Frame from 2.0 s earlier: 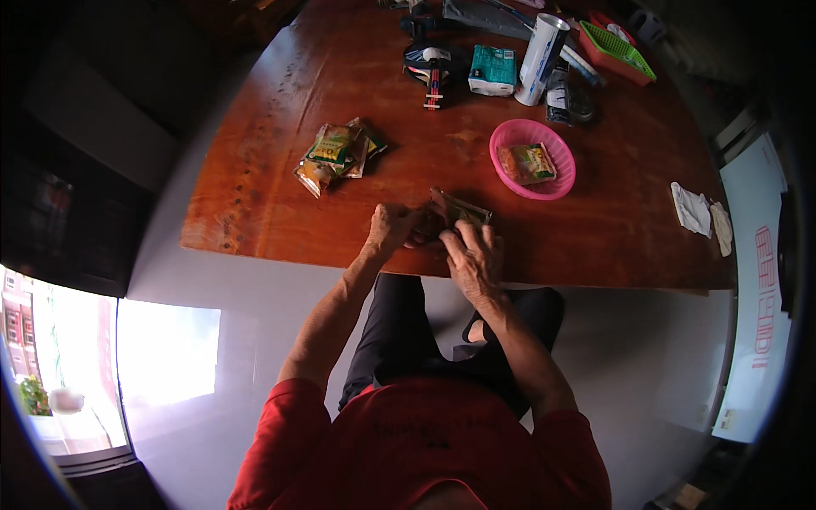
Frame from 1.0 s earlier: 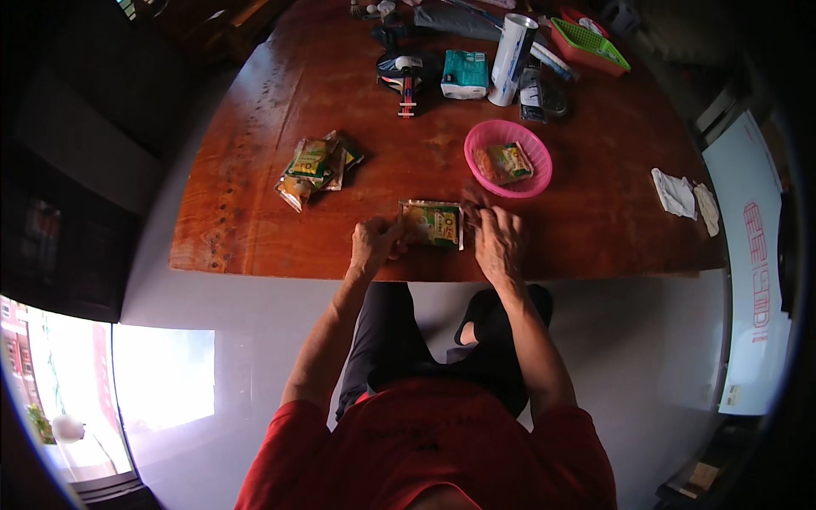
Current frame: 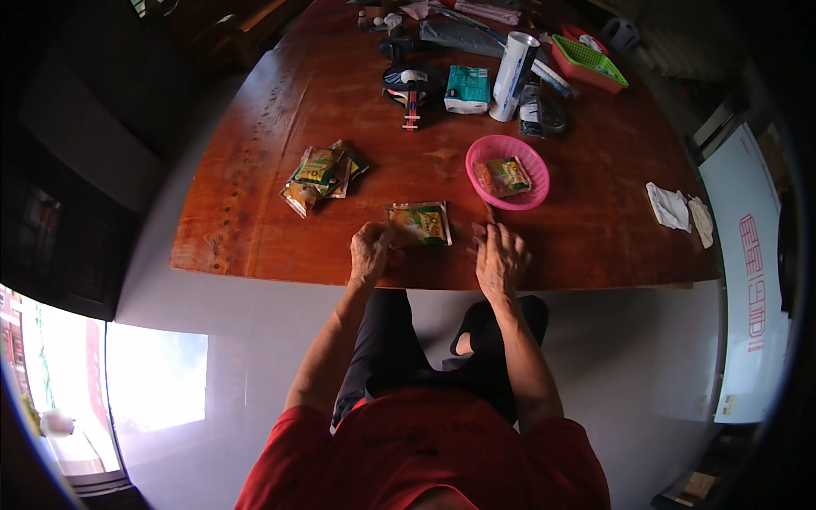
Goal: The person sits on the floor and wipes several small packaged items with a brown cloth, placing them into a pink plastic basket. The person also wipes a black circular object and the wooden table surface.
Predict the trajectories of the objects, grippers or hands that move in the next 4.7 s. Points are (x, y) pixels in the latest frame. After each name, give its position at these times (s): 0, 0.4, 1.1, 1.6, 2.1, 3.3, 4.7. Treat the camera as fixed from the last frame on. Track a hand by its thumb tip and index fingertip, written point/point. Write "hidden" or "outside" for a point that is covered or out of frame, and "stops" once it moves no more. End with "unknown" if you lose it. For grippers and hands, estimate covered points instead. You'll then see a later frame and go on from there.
brown cloth: (485, 235) (449, 220) (483, 245) (486, 246) (488, 246) (395, 240) (433, 215)
green and orange food packet: (420, 224) (372, 210) (494, 172) (506, 177) stops
green and orange food packet: (318, 166) (318, 166) (318, 166) (318, 166) (324, 163) (431, 237) (420, 249)
left hand: (392, 228)/(392, 232) (339, 221)/(342, 223) (466, 165)/(467, 166) (488, 186)/(482, 161) (341, 161)/(302, 152) (386, 247)/(396, 244) (395, 238)/(406, 238)
right hand: (482, 243)/(491, 226) (439, 234)/(445, 211) (485, 265)/(489, 243) (491, 265)/(492, 244) (493, 261)/(494, 242) (394, 268)/(389, 244) (434, 219)/(439, 217)

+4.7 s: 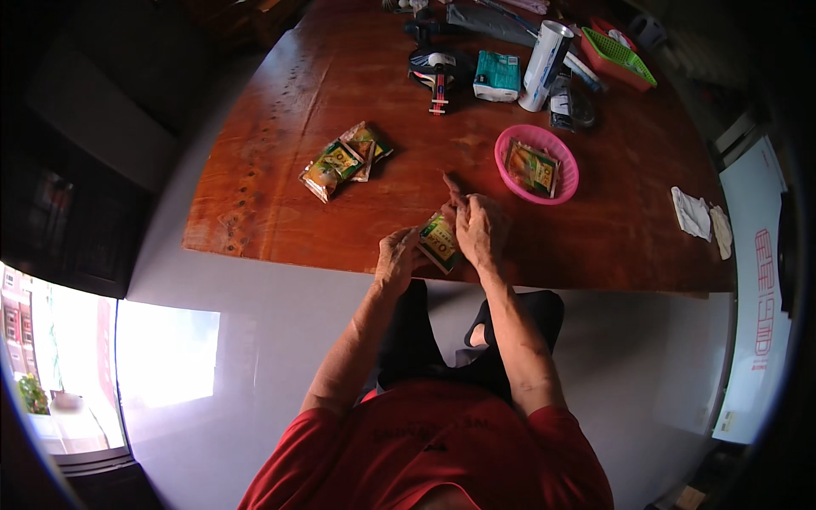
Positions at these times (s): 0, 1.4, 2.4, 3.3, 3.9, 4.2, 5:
brown cloth: (455, 204) (506, 235) (487, 236) (536, 226) (539, 254) (527, 239) (482, 265)
right hand: (456, 208)/(461, 206) (502, 258)/(517, 226) (456, 245)/(458, 240) (553, 228)/(551, 219) (561, 222)/(565, 210) (517, 256)/(514, 236) (461, 214)/(455, 203)

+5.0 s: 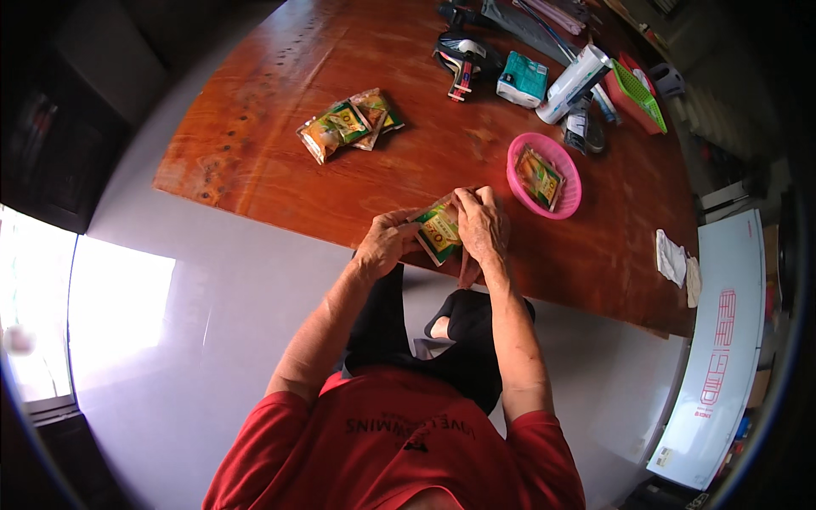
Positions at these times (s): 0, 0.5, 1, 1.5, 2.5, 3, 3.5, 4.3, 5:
brown cloth: (471, 261) (438, 264) (423, 227) (442, 264) (415, 215) (477, 294) (448, 251) (510, 281) (464, 255)
green and orange food packet: (441, 228) (434, 221) (447, 217) (434, 224) (449, 216) (441, 223) (432, 224) (460, 212) (435, 231)
left hand: (421, 223)/(430, 212) (418, 222)/(428, 211) (416, 221)/(426, 208) (415, 220)/(424, 207) (406, 216)/(420, 209) (413, 217)/(421, 210) (412, 219)/(421, 207) (446, 240)/(467, 218) (429, 269)/(441, 260)
right hand: (461, 206)/(458, 194) (433, 226)/(428, 207) (423, 234)/(420, 209) (441, 209)/(442, 197) (417, 235)/(411, 204) (464, 251)/(456, 237) (438, 193)/(439, 185) (523, 250)/(527, 237) (461, 222)/(462, 202)

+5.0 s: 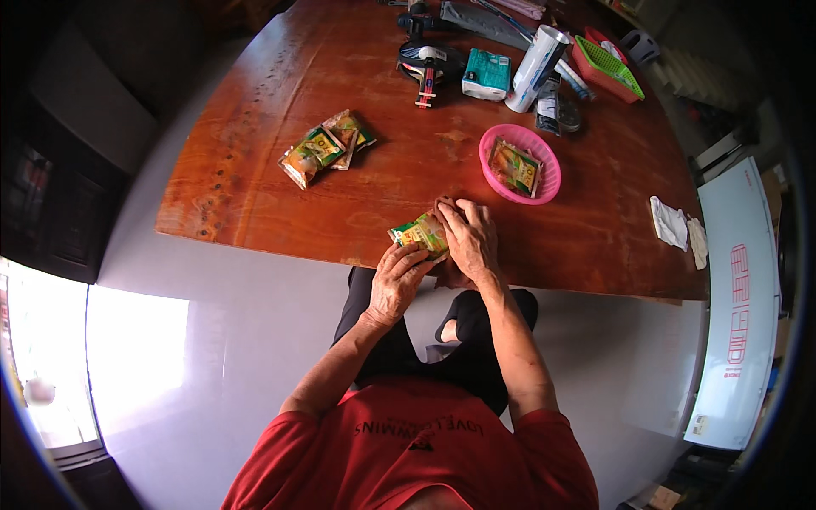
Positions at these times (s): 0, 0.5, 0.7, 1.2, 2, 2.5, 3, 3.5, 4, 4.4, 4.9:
brown cloth: (454, 255) (470, 266) (405, 239) (426, 246) (472, 232) (426, 249) (462, 282) (489, 250) (447, 232) (554, 242) (558, 242)
green and orange food packet: (422, 236) (429, 235) (434, 230) (431, 229) (431, 236) (429, 229) (431, 235) (440, 235) (426, 241) (430, 237) (510, 170)
left hand: (422, 273)/(431, 263) (420, 276)/(428, 263) (418, 287)/(425, 272) (418, 288)/(424, 267) (418, 285)/(427, 265) (406, 274)/(397, 242) (420, 256)/(420, 237) (423, 249)/(420, 227) (424, 242)/(410, 216) (430, 231)/(410, 215) (502, 159)/(486, 145)
right hand: (446, 224)/(444, 204) (463, 250)/(459, 236) (411, 251)/(402, 242) (428, 259)/(412, 241) (468, 223)/(466, 205) (429, 257)/(410, 239) (460, 239)/(455, 228) (486, 256)/(480, 238) (449, 246)/(444, 221) (547, 242)/(554, 227) (552, 251)/(562, 236)

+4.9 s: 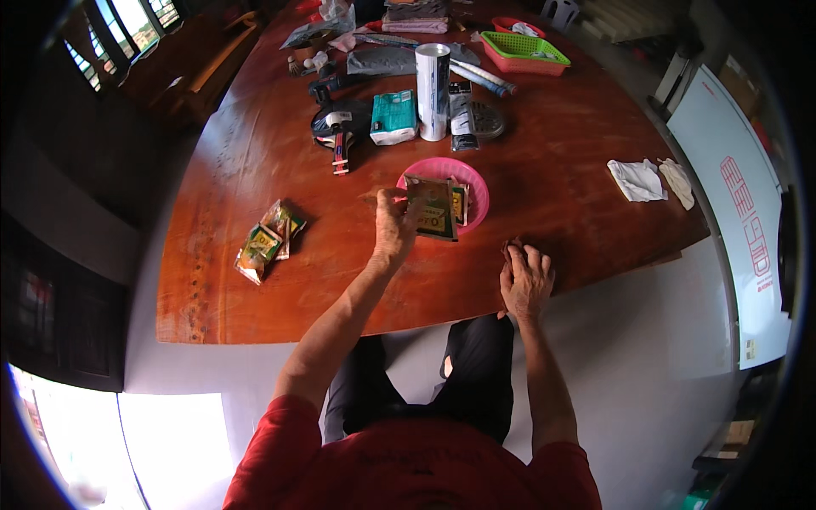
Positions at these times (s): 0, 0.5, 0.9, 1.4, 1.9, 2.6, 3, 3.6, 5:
brown cloth: (513, 255) (511, 259) (515, 258) (519, 253) (519, 252) (403, 273) (367, 286) (452, 304) (390, 321)
green and orange food packet: (431, 208) (451, 197) stops
green and orange food packet: (259, 252) (259, 252) (259, 252) (263, 249) (287, 258) (383, 285) (395, 277) stops
left hand: (422, 199)/(406, 190) (449, 194)/(436, 178) (440, 209)/(428, 182) (264, 253)/(232, 252) (285, 273)/(272, 271) (362, 279)/(370, 279) stops
right hand: (510, 265)/(515, 247) (507, 269)/(512, 249) (513, 265)/(514, 248) (517, 264)/(518, 244) (518, 264)/(520, 244) (410, 281)/(405, 268) (365, 289)/(361, 276) (445, 262)/(445, 252) (398, 334)/(379, 316)

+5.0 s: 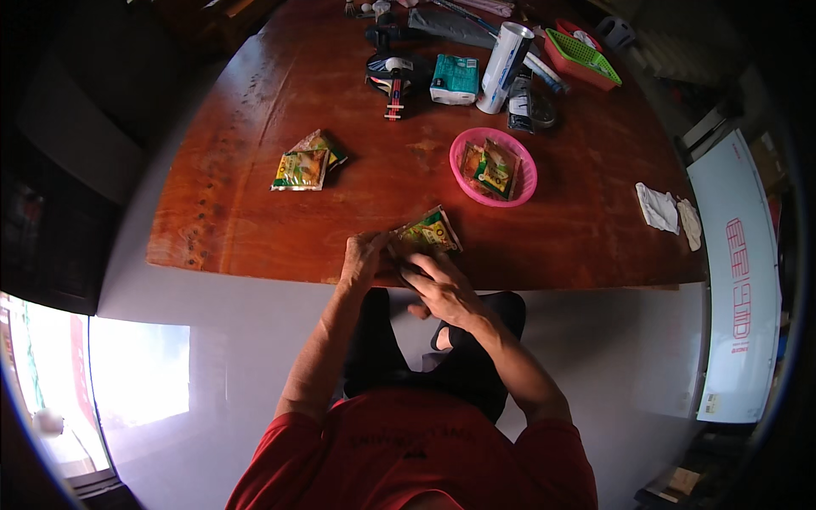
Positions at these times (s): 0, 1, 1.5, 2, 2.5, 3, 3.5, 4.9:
brown cloth: (414, 278) (456, 265) (497, 274) (417, 240) (479, 271) (423, 273) (420, 275) (448, 280)
green and orange food packet: (426, 238) (422, 242) (427, 220) (407, 237) (424, 241) (408, 238) (407, 237) (412, 249)
left hand: (387, 231)/(395, 234) (388, 229)/(393, 232) (407, 248)/(415, 236) (408, 281)/(413, 270) (407, 279)/(415, 266) (399, 276)/(403, 266) (388, 263)/(393, 254) (427, 292)/(428, 262)
right hand: (419, 292)/(405, 270) (466, 234)/(463, 218) (509, 242)/(510, 230) (406, 240)/(405, 227) (483, 236)/(482, 224) (406, 228)/(400, 222) (423, 238)/(412, 224) (448, 260)/(439, 244)

